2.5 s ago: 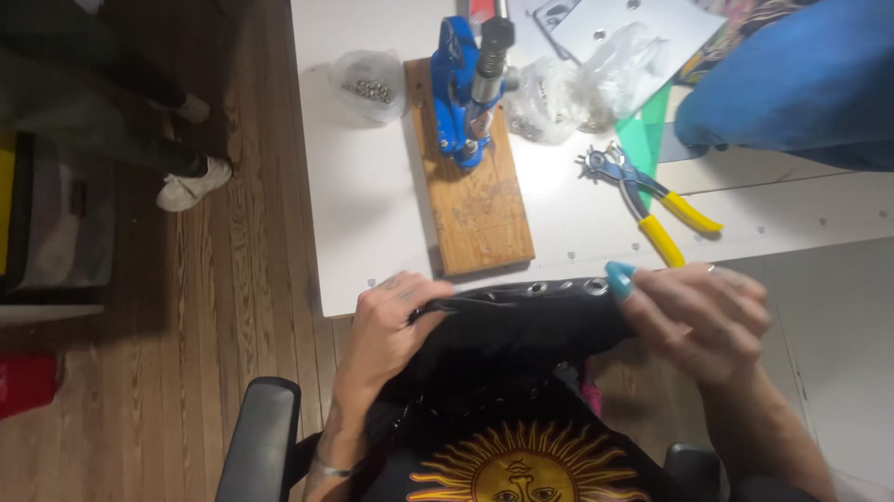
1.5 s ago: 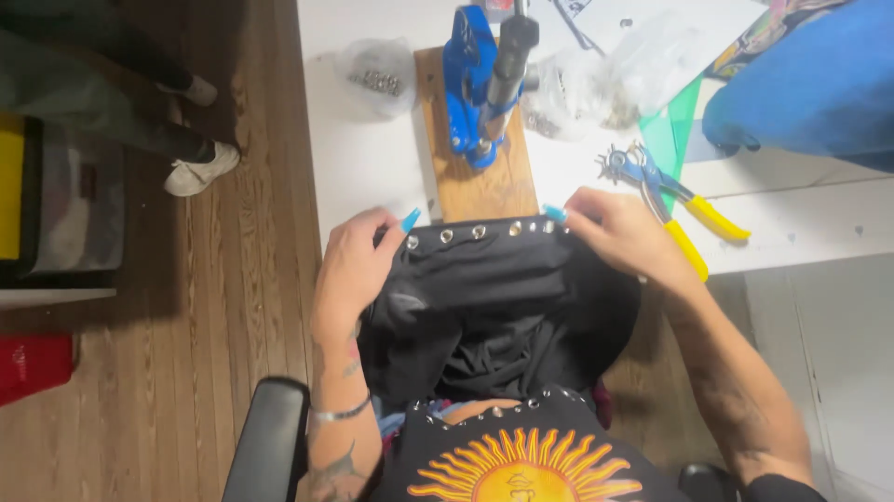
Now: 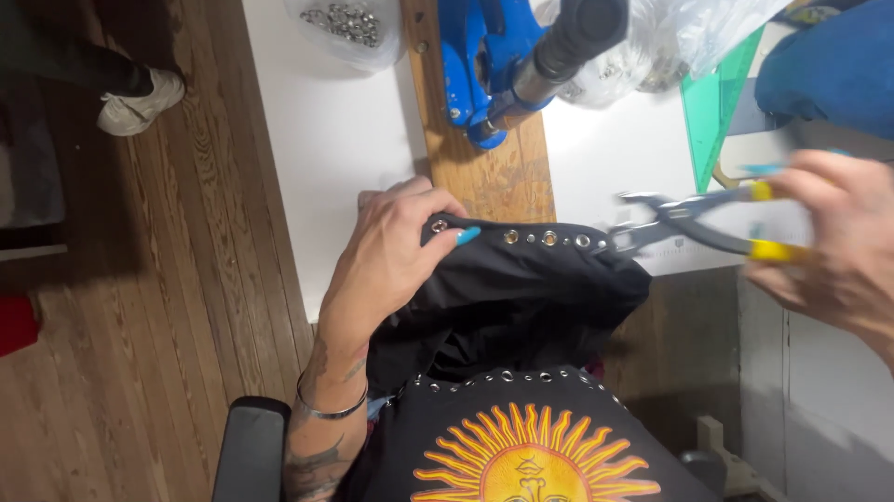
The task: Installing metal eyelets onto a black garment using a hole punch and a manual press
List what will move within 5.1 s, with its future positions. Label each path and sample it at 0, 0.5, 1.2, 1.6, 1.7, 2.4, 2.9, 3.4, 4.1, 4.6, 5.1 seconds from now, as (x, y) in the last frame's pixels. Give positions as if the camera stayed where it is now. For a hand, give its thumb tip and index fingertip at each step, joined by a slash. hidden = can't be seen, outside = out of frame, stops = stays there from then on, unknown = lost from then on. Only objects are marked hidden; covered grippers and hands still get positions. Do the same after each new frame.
black garment with eyelets: (496, 296) (495, 296) (500, 289) stops
yellow-handled hole punch pliers: (705, 223) (576, 209) (572, 216) (563, 220) (564, 222) (588, 234) (574, 225) (591, 219) (574, 213) (584, 207) (593, 201)
left hand: (462, 234)/(463, 229) (459, 229)/(462, 224) (464, 226)/(468, 221) (467, 227)/(469, 221) (466, 225)/(468, 219) (481, 208)/(472, 205) (486, 204)/(476, 207) (482, 203)/(473, 204) (483, 201)/(475, 202) (490, 206)/(480, 209) (488, 205)/(489, 207)
right hand: (750, 257)/(776, 176) (649, 222)/(615, 155) (634, 233)/(612, 154) (630, 237)/(608, 160) (629, 245)/(605, 164) (655, 252)/(624, 187) (637, 241)/(598, 175) (656, 231)/(620, 167) (646, 223)/(608, 155) (648, 211)/(608, 157) (657, 195)/(611, 150)

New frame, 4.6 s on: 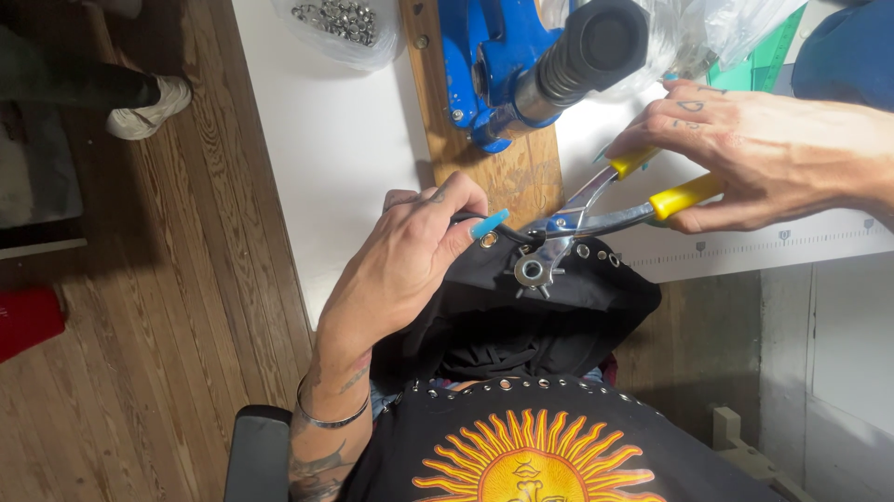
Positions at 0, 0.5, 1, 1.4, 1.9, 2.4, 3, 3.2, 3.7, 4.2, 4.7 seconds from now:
black garment with eyelets: (510, 314) (502, 314) (483, 328) (479, 334) (481, 332) (483, 333) (480, 337) (478, 338) (480, 356) (501, 343) (505, 360)
yellow-handled hole punch pliers: (594, 209) (601, 205) (602, 211) (591, 207) (592, 207) (597, 205) (598, 207) (600, 205) (608, 225) (729, 188) (713, 179)
left hand: (485, 221)/(474, 224) (481, 222)/(483, 224) (481, 231)/(482, 227) (485, 237)/(483, 230) (487, 236)/(487, 227) (487, 237)/(486, 230) (487, 238)/(487, 229) (486, 240)/(486, 231) (500, 253)/(498, 251) (449, 243)/(442, 252) (411, 295)/(414, 292)
right hand: (663, 220)/(619, 159) (673, 204)/(622, 153) (668, 204)/(607, 155) (659, 208)/(599, 145) (660, 215)/(605, 147) (668, 214)/(613, 146) (665, 214)/(614, 148) (664, 199)/(614, 149) (626, 173)/(633, 169) (750, 251)/(798, 166) (685, 213)/(766, 180)

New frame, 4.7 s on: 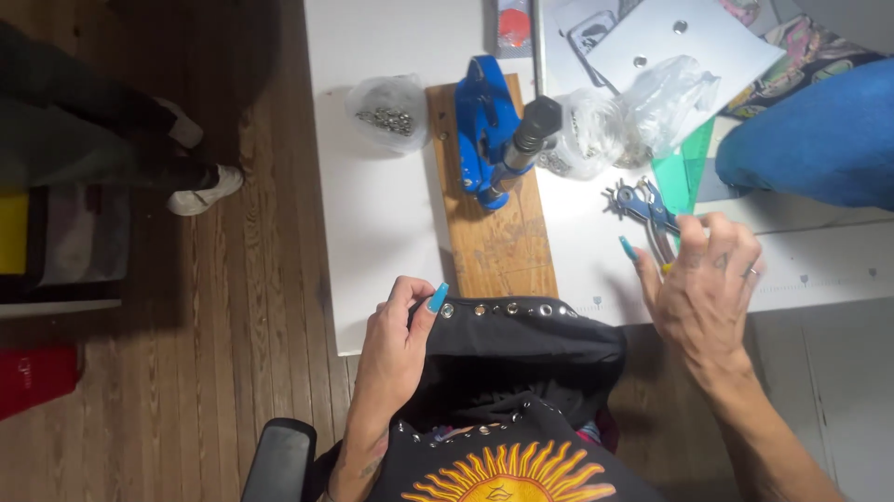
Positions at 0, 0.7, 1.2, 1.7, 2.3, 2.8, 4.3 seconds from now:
black garment with eyelets: (506, 356) (431, 389) (431, 398) (451, 399) (484, 395) (486, 395) (465, 404)
small clear bag of metal eyelet parts: (387, 114) (385, 114) (403, 192) (399, 173) (383, 137) stops
left hand: (434, 296)/(435, 302) (388, 345)/(391, 342) (383, 342)/(387, 348) (423, 362)/(423, 362) (432, 353)/(431, 358) (439, 364)/(437, 369) (423, 389)/(409, 388)
right hand: (640, 247)/(687, 218) (373, 116)/(392, 96) (499, 274)/(489, 265) (419, 227)/(404, 217) (615, 148)/(620, 152) (576, 133)/(593, 142) (530, 344)/(525, 340)

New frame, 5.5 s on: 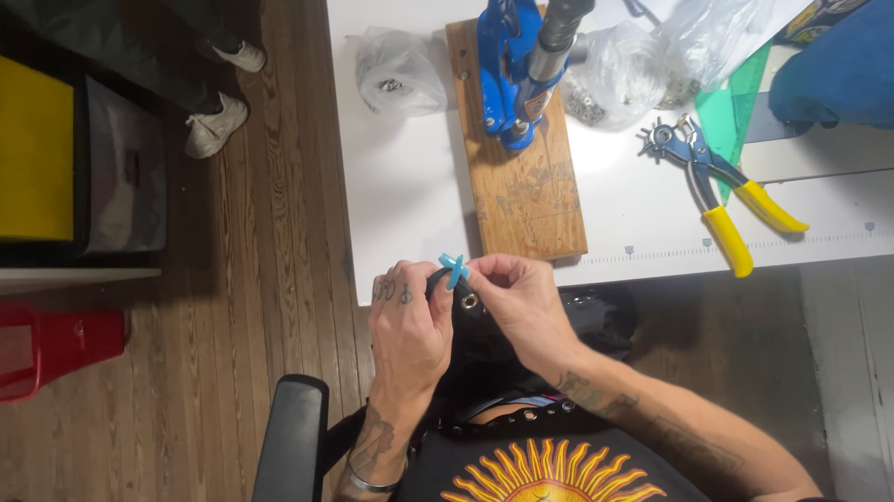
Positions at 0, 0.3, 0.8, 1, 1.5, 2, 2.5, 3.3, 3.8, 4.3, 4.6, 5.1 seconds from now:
black garment with eyelets: (496, 356) (500, 344) (500, 346) (505, 341) (500, 335) (494, 331) (487, 339) (498, 327) (485, 314) (459, 335) (450, 338) (442, 341)
small clear bag of metal eyelet parts: (400, 75) (400, 75) (400, 75) (400, 75) (400, 75) (400, 75) (400, 75) (400, 75) (400, 75) (391, 59) (385, 60) (373, 55)
left hand: (448, 275)/(440, 273) (445, 264)/(433, 265) (446, 258)/(439, 262) (457, 258)/(455, 269) (449, 249)/(443, 266) (458, 237)/(477, 257) (492, 268)/(483, 296) (495, 251)/(495, 277) (483, 248)/(475, 272) (406, 269)/(399, 293) (396, 267)/(373, 313) (396, 265)/(385, 305)
right hand: (456, 270)/(457, 276) (461, 268)/(455, 274) (461, 265)/(450, 274) (467, 268)/(457, 272) (475, 251)/(468, 255) (493, 243)/(494, 253) (498, 261)/(500, 259) (507, 240)/(528, 229) (498, 215)/(511, 205) (415, 92)/(401, 67) (419, 86)/(401, 26) (418, 51)/(391, 48)

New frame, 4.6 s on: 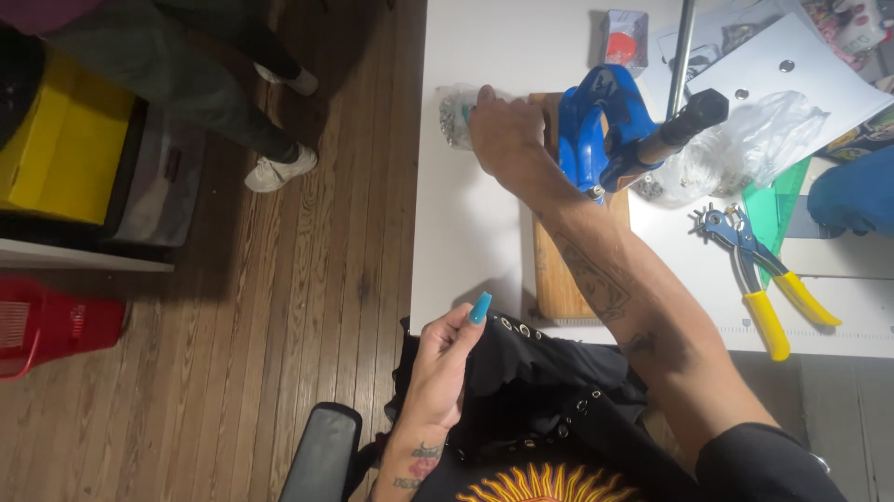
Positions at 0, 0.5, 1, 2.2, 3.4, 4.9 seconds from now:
black garment with eyelets: (531, 383) (522, 385) (548, 384) (583, 396) (619, 411) (617, 333)
small clear bag of metal eyelet parts: (468, 114) (473, 112) (492, 111) stops
left hand: (484, 308)/(456, 348) (484, 306)/(470, 342) (544, 304)/(531, 333) (579, 309)/(571, 333) (608, 336)/(591, 361) (599, 232)/(589, 257)
right hand: (498, 142)/(492, 89) (522, 118)/(501, 111) (586, 296)/(590, 330) (588, 303)/(592, 338) (617, 343)/(604, 365) (679, 229)/(665, 252)

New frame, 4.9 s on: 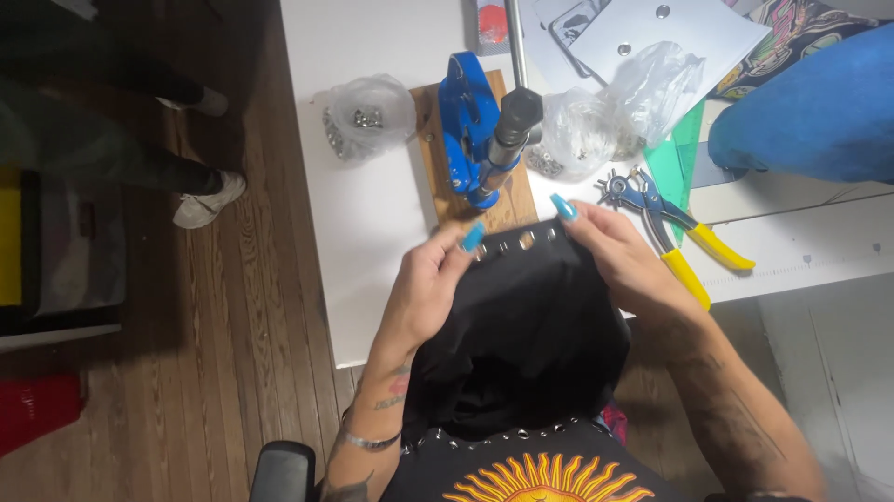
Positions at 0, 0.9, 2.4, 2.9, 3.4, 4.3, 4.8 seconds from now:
black garment with eyelets: (517, 335) (509, 291) (503, 305) (505, 303) (506, 305) (503, 313) (497, 315)
left hand: (477, 236)/(476, 261) (455, 178)/(459, 198) (451, 180)/(457, 205) (441, 174)/(452, 196) (444, 178)/(452, 198) (450, 176)/(451, 196) (448, 172)/(450, 196)
right hand: (565, 212)/(558, 237) (537, 152)/(538, 172) (535, 165)/(542, 194) (538, 145)/(539, 172) (534, 151)/(541, 180) unknown

